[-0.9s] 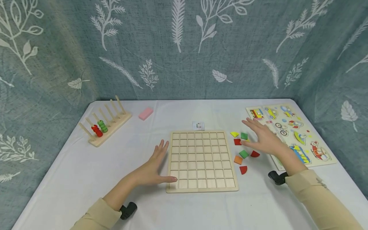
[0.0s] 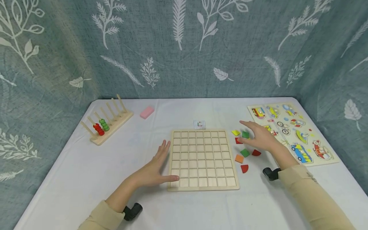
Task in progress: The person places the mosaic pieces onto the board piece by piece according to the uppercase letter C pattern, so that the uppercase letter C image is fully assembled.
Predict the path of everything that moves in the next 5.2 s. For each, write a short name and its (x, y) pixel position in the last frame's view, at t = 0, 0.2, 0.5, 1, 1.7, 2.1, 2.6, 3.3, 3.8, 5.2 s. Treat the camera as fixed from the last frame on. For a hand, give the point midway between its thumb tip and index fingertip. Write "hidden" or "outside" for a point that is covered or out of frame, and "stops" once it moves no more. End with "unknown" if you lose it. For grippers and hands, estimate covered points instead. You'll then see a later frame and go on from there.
yellow quarter-circle tile: (236, 132) (236, 132) (236, 132) (236, 132) (236, 132) (236, 132) (236, 132) (236, 133) (236, 132) (227, 131)
left hand: (167, 157) (168, 157) (168, 158) (170, 160) (172, 164) stops
right hand: (230, 130) (230, 130) (229, 131) (228, 131) (227, 131) (227, 132) (227, 133) (228, 133) (227, 133) (218, 131)

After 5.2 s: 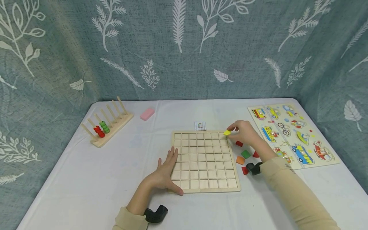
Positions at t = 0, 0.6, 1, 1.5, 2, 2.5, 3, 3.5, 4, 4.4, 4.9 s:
yellow quarter-circle tile: (227, 133) (218, 134) (212, 135) (206, 136) (200, 138) (196, 140) (194, 141) stops
right hand: (218, 133) (210, 134) (204, 135) (198, 137) (193, 138) (189, 139) stops

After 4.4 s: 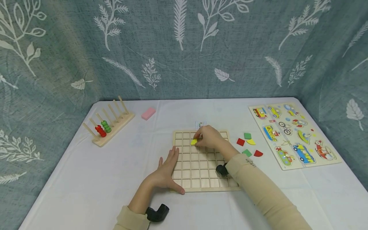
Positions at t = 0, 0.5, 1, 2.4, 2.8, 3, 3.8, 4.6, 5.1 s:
right hand: (187, 141) (188, 139) (190, 138) (209, 137) (214, 137) (216, 137) (226, 140) (231, 141) (232, 142)

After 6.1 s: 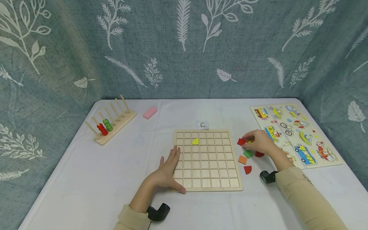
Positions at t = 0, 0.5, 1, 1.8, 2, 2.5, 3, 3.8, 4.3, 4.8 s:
red square tile: (241, 142) (239, 141) (234, 141) (223, 141) (220, 141) (216, 141) (212, 141) (206, 141) (205, 141) (203, 141)
right hand: (233, 142) (231, 141) (225, 141) (216, 141) (213, 141) (209, 141) (205, 141) (199, 141) (198, 141) (196, 141)

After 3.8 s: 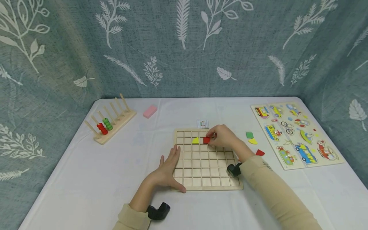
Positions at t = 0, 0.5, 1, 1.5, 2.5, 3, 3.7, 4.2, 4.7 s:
right hand: (200, 140) (198, 140) (196, 140) (196, 140) (197, 139) (199, 139) (208, 137) (214, 137) (224, 139)

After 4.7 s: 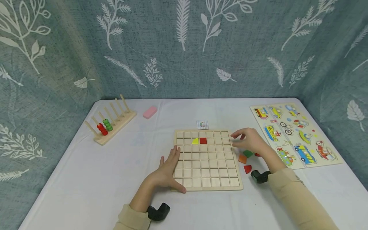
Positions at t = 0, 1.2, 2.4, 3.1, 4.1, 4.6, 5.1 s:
right hand: (223, 140) (239, 142) stops

